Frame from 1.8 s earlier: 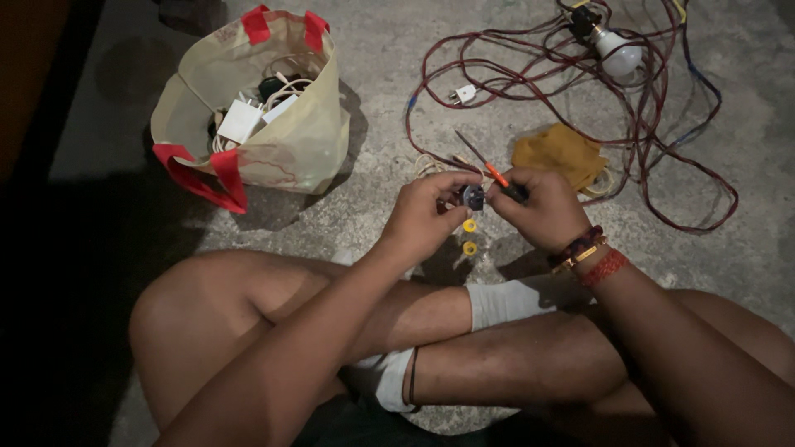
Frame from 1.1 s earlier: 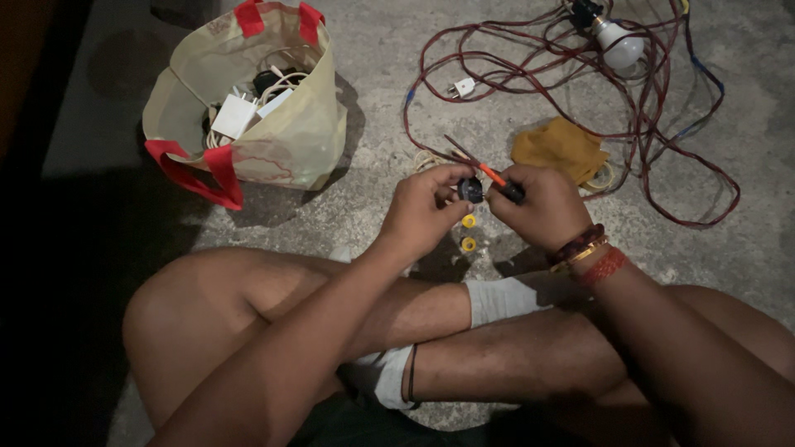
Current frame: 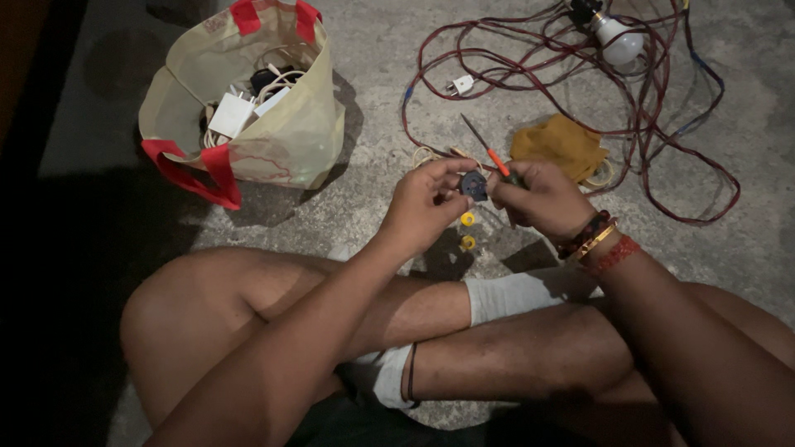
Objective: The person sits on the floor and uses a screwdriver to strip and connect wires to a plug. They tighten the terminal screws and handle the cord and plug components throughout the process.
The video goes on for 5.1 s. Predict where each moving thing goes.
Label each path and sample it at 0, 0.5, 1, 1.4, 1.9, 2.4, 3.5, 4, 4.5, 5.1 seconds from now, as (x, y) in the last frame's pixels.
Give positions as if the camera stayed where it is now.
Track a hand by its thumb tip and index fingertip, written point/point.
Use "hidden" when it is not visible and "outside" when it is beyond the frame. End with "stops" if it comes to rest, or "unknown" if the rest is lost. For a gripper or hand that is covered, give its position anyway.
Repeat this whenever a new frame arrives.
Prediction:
orange and black screwdriver: (506, 171) (515, 166) (527, 156) (505, 196) (497, 199) (480, 201) (485, 197) (489, 200) (490, 200) (481, 202)
round black plug body: (473, 185) (472, 185) (456, 171) (445, 168) (441, 170) (435, 167) (438, 171) (436, 168) stops
short grey wire piece: (493, 209) (511, 202) (507, 193) stops
left hand: (470, 203)/(477, 169) (468, 204)/(475, 169) (454, 188)/(452, 155) (446, 186)/(444, 154) (443, 187)/(440, 155) (434, 183)/(431, 155) (436, 186)/(438, 159) (433, 183)/(433, 154) (435, 187)/(437, 157) (428, 171)/(429, 156)
right hand: (491, 189)/(491, 195) (500, 182)/(499, 188) (531, 163)/(536, 168) (505, 208)/(492, 187) (498, 209)/(488, 187) (492, 228)/(477, 193) (494, 214)/(483, 193) (490, 202)/(475, 192) (497, 205)/(485, 194) (481, 205)/(479, 212)

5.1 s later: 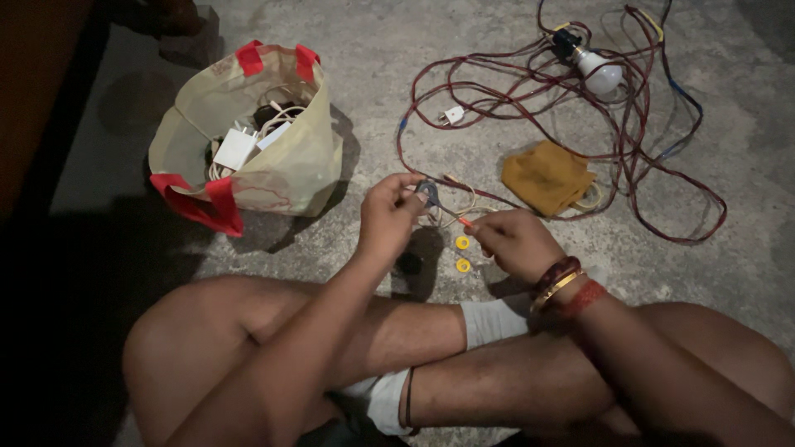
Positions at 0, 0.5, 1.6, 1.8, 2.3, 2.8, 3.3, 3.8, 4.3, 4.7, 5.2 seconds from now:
orange and black screwdriver: (473, 227) (469, 221) (527, 211) (525, 227) (514, 222) hidden hidden hidden hidden hidden hidden
round black plug body: (427, 192) (420, 187) (433, 213) hidden hidden hidden hidden (460, 245) hidden hidden hidden
short grey wire piece: hidden hidden (495, 220) (495, 220) (495, 220) (480, 241) (478, 254) (479, 256) (476, 256) (476, 254) (475, 248)
left hand: (422, 199)/(422, 184) (413, 193)/(412, 175) (431, 212)/(441, 203) (453, 225)/(458, 232) (467, 252)/(465, 247) (469, 239)/(470, 231) (478, 245)/(483, 233) (477, 249)/(480, 242) (469, 253)/(470, 249) stops
right hand: (473, 230)/(472, 236) (471, 226)/(469, 222) (527, 217)/(538, 218) (525, 233)/(530, 229) (530, 250)/(520, 240) (503, 255)/(498, 255) (493, 258)/(490, 268) (494, 258)/(492, 261) (489, 260)/(483, 265) (487, 261)/(488, 258) (486, 261)/(487, 256)

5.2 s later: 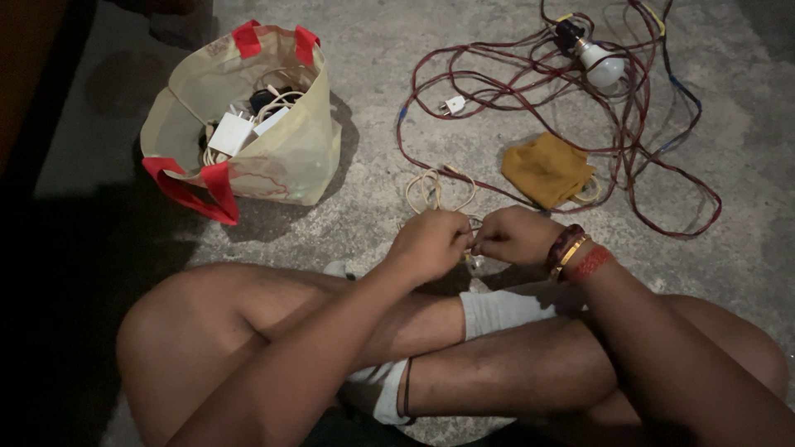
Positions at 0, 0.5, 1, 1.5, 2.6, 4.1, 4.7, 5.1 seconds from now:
round black plug body: hidden hidden hidden hidden (462, 196) (445, 201) (444, 203) (449, 207)
short grey wire piece: (473, 236) (471, 231) (471, 230) (473, 225) (482, 201) stops
left hand: (466, 239)/(464, 239) (466, 234)/(456, 234) (465, 231)/(461, 230) (460, 224)/(460, 221) (463, 212)/(469, 178) (466, 204)/(468, 193) stops
right hand: (482, 251)/(482, 245) (482, 249)/(483, 243) (479, 245)/(479, 241) (481, 233)/(483, 234) (485, 199)/(482, 198) (488, 198)/(484, 199) (482, 199)/(480, 205) (484, 200)/(484, 208)

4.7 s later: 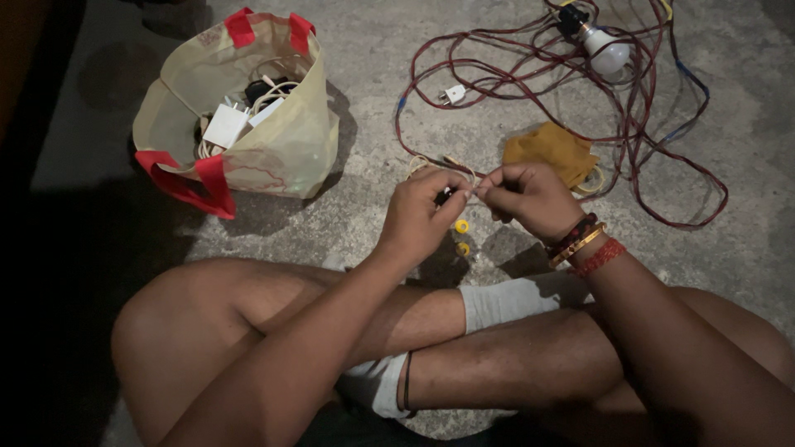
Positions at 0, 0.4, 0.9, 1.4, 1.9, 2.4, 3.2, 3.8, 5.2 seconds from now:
round black plug body: (443, 195) (448, 200) (443, 195) (445, 194) (445, 198) (443, 199) (443, 202) (443, 204) (486, 186)
short grey wire piece: (476, 194) (478, 196) (476, 193) (482, 193) (475, 198) (473, 197) (472, 208) (478, 200) (494, 201)
left hand: (463, 196)/(464, 186) (466, 199)/(465, 190) (466, 196)/(464, 188) (468, 200)/(468, 186) (465, 199)/(460, 194) (465, 198)/(458, 194) (466, 205)/(460, 203) (460, 206)/(460, 196) (475, 200)/(489, 158)
right hand: (482, 191)/(480, 198) (484, 192)/(484, 200) (484, 192)/(482, 197) (484, 193)/(481, 196) (478, 199)/(478, 199) (478, 201)/(477, 199) (481, 217)/(479, 213) (485, 217)/(489, 215) (495, 208)/(505, 195)

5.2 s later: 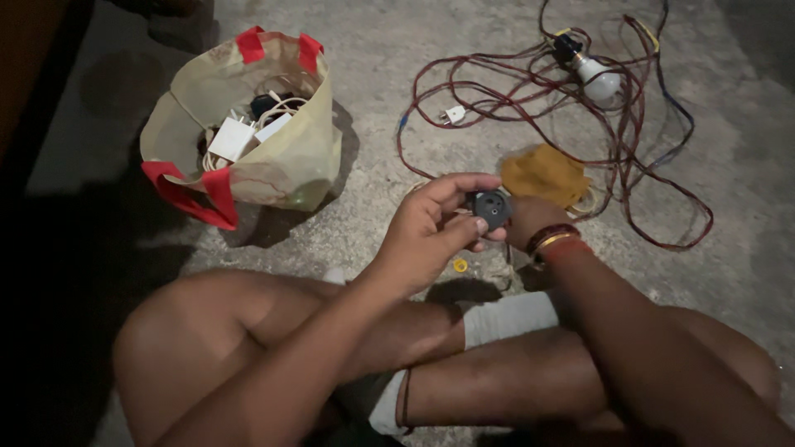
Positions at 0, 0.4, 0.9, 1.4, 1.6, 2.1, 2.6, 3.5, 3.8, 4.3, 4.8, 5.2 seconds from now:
orange and black screwdriver: hidden (572, 157) (609, 149) (587, 203) (592, 192) (575, 205) (569, 218) (534, 251) (531, 248) (568, 175) (564, 185) (558, 183)
round black plug body: (492, 209) (473, 189) (458, 173) (460, 173) (462, 175) (458, 171) (458, 169) (459, 170) (454, 173) (458, 185) (457, 183) (453, 182)
left hand: (481, 222)/(495, 182) (468, 204)/(475, 163) (457, 193)/(459, 146) (460, 195)/(456, 141) (462, 196)/(462, 148) (457, 193)/(456, 152) (459, 194)/(462, 175) (460, 191)/(464, 179) (459, 192)/(460, 186) (460, 204)/(462, 199) (457, 202)/(462, 197) (453, 198)/(460, 197)
right hand: (495, 226)/(505, 215) (566, 140)/(572, 114) (635, 119)/(566, 139) (516, 198)/(516, 178) (516, 194)/(518, 181) (504, 197)/(506, 182) (501, 200)/(503, 191) (473, 214)/(487, 201) (470, 211)/(484, 201) (498, 190)/(494, 185) (493, 191)/(492, 185) (489, 192)/(488, 186)

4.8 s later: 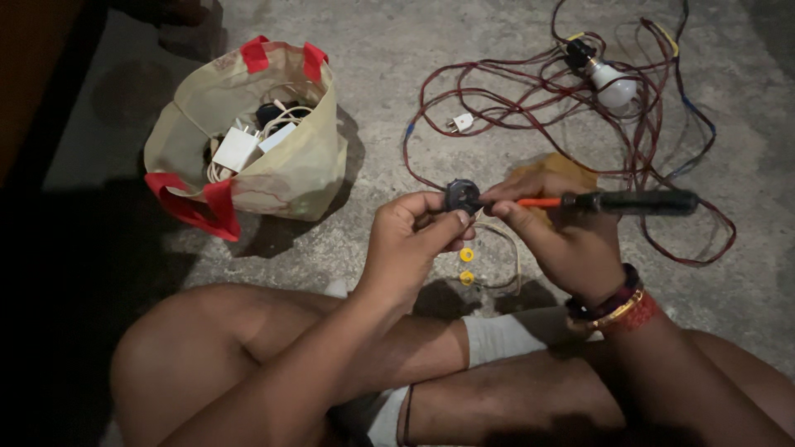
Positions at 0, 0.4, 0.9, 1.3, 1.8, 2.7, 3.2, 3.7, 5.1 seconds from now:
orange and black screwdriver: (574, 202) (568, 199) (579, 196) (497, 267) (573, 224) (560, 215) (548, 210) (498, 233) (499, 222)
round black plug body: (462, 196) (458, 195) (460, 197) (450, 218) (441, 208) (453, 208) (453, 217) (444, 222) (466, 246)
left hand: (462, 216)/(468, 211) (458, 211)/(465, 210) (454, 209)/(462, 188) (447, 234)/(478, 192) (440, 205)/(450, 172) (454, 211)/(465, 173) (455, 219)/(471, 186) (452, 230)/(467, 199) (474, 258)/(483, 248)
right hand: (499, 207)/(498, 200) (495, 207)/(494, 201) (516, 188)/(500, 184) (463, 238)/(459, 219) (507, 219)/(488, 212) (494, 219)/(488, 214) (486, 224)/(484, 222) (460, 239)/(462, 228) (478, 246)/(486, 242)

